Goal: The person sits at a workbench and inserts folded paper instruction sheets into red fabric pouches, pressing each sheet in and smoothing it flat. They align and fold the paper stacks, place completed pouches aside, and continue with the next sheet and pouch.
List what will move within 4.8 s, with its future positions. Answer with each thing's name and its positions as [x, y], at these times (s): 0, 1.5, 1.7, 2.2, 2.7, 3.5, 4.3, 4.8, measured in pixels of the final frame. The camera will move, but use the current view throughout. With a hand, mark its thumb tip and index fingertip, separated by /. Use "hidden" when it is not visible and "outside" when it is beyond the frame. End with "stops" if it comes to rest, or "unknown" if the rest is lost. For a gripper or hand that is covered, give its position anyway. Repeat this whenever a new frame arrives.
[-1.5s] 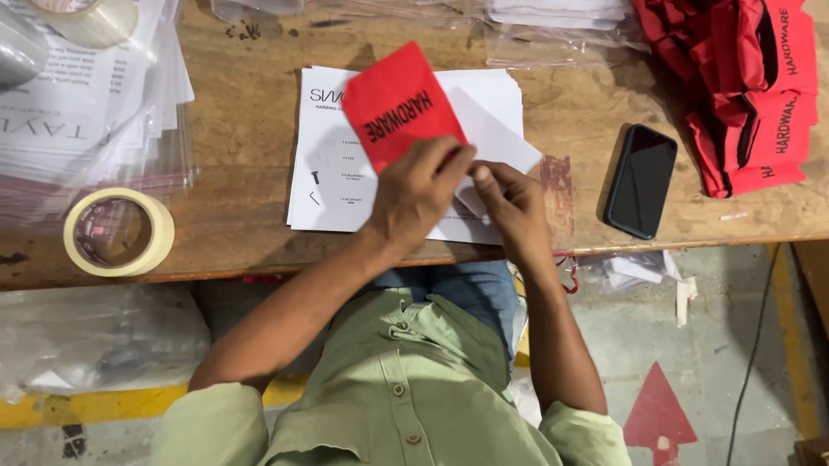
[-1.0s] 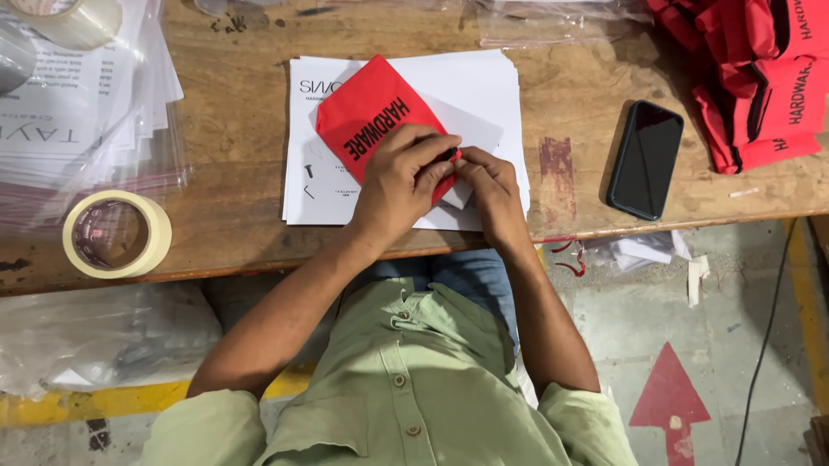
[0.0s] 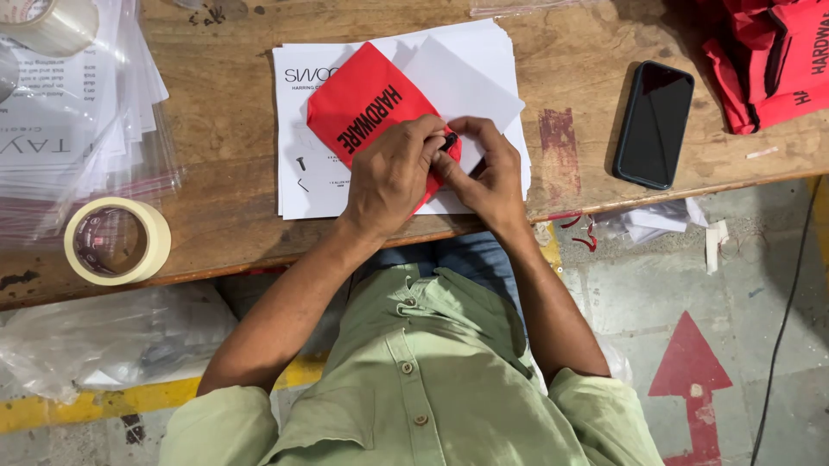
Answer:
red HARDWARE pouch: [376, 119] [370, 131] [366, 126] [359, 147] [381, 122] [416, 136] [427, 135] [518, 131]
folded white paper: [464, 91] [489, 175] [480, 190] [484, 202] [463, 219] [493, 208] hidden hidden
left hand: [440, 136]/[436, 119] [421, 154]/[414, 156] [423, 154]/[412, 160] [423, 154]/[416, 153] [423, 146]/[427, 138] [432, 197]/[438, 179] [447, 209]/[456, 203] [443, 208]/[457, 192]
right hand: [439, 154]/[450, 129] [497, 210]/[494, 195] [480, 222]/[470, 212] [472, 221]/[468, 195] [443, 246]/[430, 213] [469, 220]/[499, 172] [464, 208]/[486, 186] [528, 162]/[522, 140]

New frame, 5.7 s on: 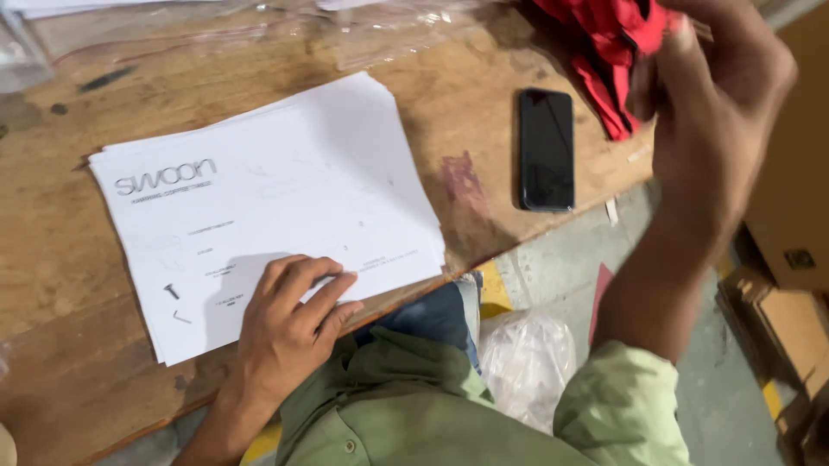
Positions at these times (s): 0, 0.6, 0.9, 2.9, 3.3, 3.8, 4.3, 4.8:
Swoon instruction sheet: [269, 214] [290, 219] [292, 223] [308, 207] [315, 221] [123, 219] [347, 171] [342, 197]
white sheet with printed text: hidden outside [184, 2] hidden [370, 120] [417, 153] [397, 309] [466, 203]
left hand: [357, 308]/[348, 276] [335, 281]/[329, 270] [335, 281]/[327, 273] [411, 284]/[386, 248] [415, 280]/[405, 249] [100, 341]/[82, 325] [369, 272]/[380, 261] [408, 311]/[405, 280]
right hand: [674, 47]/[666, 30] [313, 27]/outside [268, 24]/outside [431, 96]/[437, 106] [432, 114]/[423, 117] [544, 166]/[548, 170] [485, 190]/[468, 180] [501, 141]/[497, 130]

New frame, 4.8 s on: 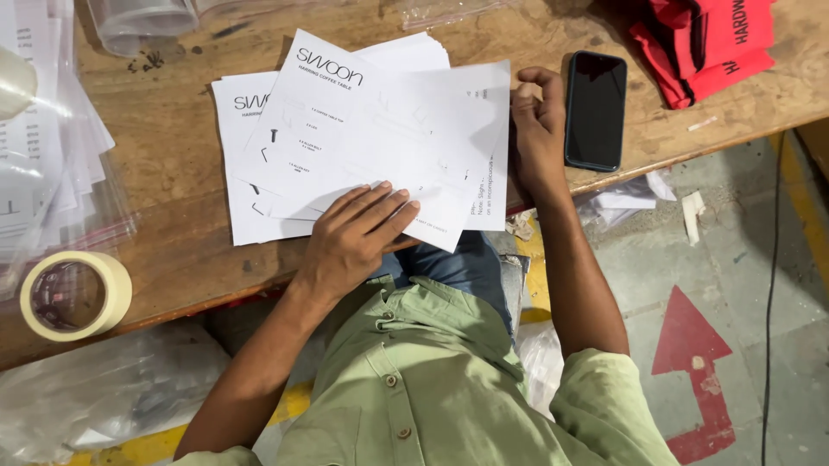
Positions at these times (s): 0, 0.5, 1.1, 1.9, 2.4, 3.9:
Swoon instruction sheet: [369, 140] [379, 152] [379, 195] [367, 166] [362, 165] [373, 136]
white sheet with printed text: [477, 145] [464, 59] hidden hidden hidden hidden
left hand: [414, 238]/[413, 207] [421, 239]/[410, 190] [293, 150]/[266, 118] [259, 127]/[255, 111] [249, 130]/[249, 115] [277, 134]/[278, 97]
right hand: [515, 92]/[512, 83] [473, 162]/[507, 111] [513, 159]/[521, 125] [468, 202]/[479, 120] [469, 208]/[481, 138] [448, 167]/[437, 152]

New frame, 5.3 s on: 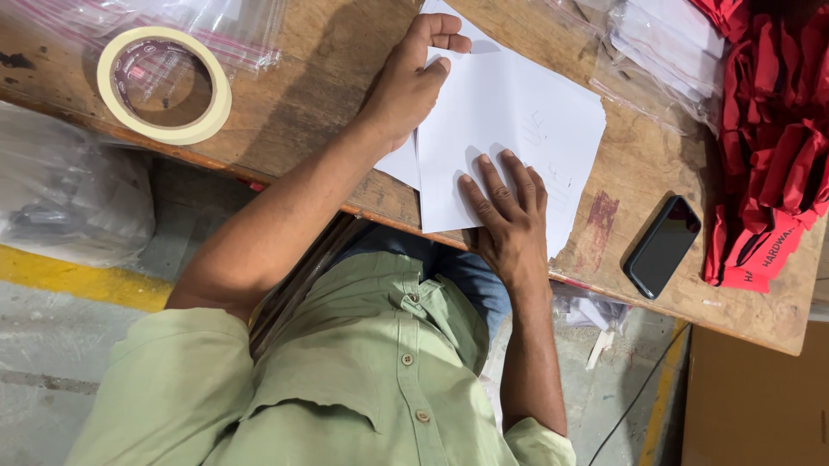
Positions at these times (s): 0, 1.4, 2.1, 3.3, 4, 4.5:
Swoon instruction sheet: [477, 140] [473, 144] [482, 137] [559, 107] [506, 118] [506, 120]
left hand: [444, 63]/[457, 28] [440, 62]/[457, 45] [436, 70]/[463, 26] [505, 187]/[519, 177] [474, 153]/[468, 126] [481, 155]/[478, 139]
right hand: [478, 215]/[463, 179] [471, 158]/[501, 116] [489, 167]/[523, 120] [559, 156]/[568, 147] [513, 178]/[508, 146] [508, 177]/[498, 148]

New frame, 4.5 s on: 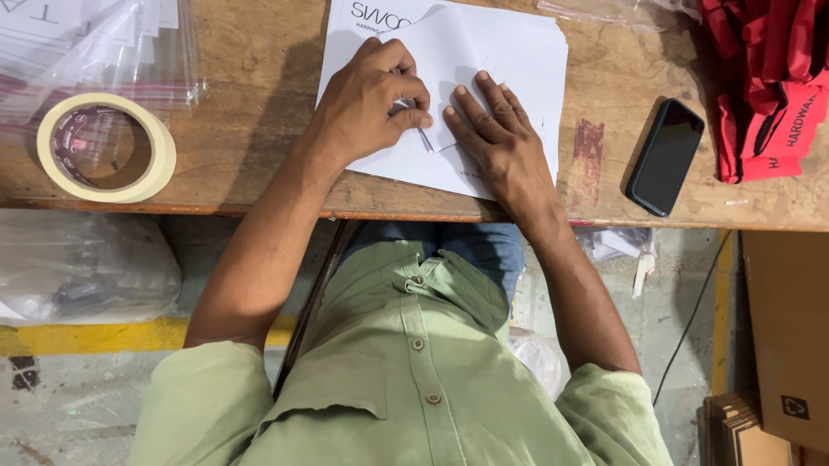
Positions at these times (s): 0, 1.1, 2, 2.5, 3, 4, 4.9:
Swoon instruction sheet: [443, 80] [471, 100] [455, 87] [442, 93] [452, 100] [453, 34] [452, 58]
red HARDWARE pouch: hidden hidden hidden hidden hidden outside [507, 17]
left hand: [430, 125]/[421, 109] [428, 132]/[489, 106] [412, 68]/[459, 22] [415, 72]/outside [431, 75]/outside outside [409, 13]/[397, 4]
right hand: [467, 137]/[446, 112] [517, 161]/[511, 116] [487, 123]/[495, 88] [457, 52]/[475, 22] [441, 55]/[466, 24] outside [572, 85]/[598, 41]

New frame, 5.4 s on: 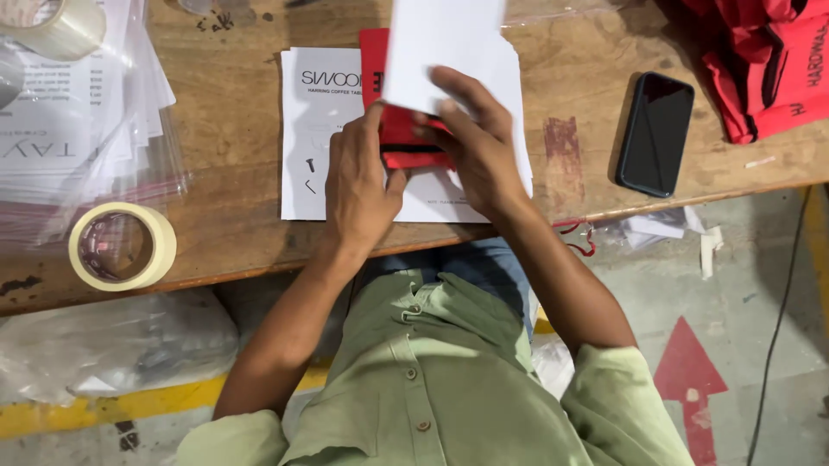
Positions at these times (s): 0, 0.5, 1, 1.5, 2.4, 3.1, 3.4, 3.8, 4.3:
Swoon instruction sheet: [443, 45] [429, 61] [433, 63] [495, 73] [485, 70] [469, 66] [444, 72] [473, 56] [567, 81]
red HARDWARE pouch: [395, 110] [379, 99] [382, 112] [398, 109] [388, 105] [395, 95] [377, 99] [400, 112] [397, 115]
left hand: [409, 176]/[376, 102] [380, 160]/[393, 144] [367, 162]/[367, 161] [422, 160]/[446, 137] [437, 152]/[440, 141] [433, 146]/[434, 137] [435, 150]/[433, 138] [395, 180]/[403, 159] [431, 170]/[418, 136]
right hand: [448, 104]/[441, 75] [428, 108]/[417, 85] [426, 108]/[418, 85] [489, 109]/[482, 106] [473, 134]/[473, 123] [455, 136]/[438, 139] [443, 151]/[433, 150] [468, 125]/[468, 129] [530, 140]/[533, 122]

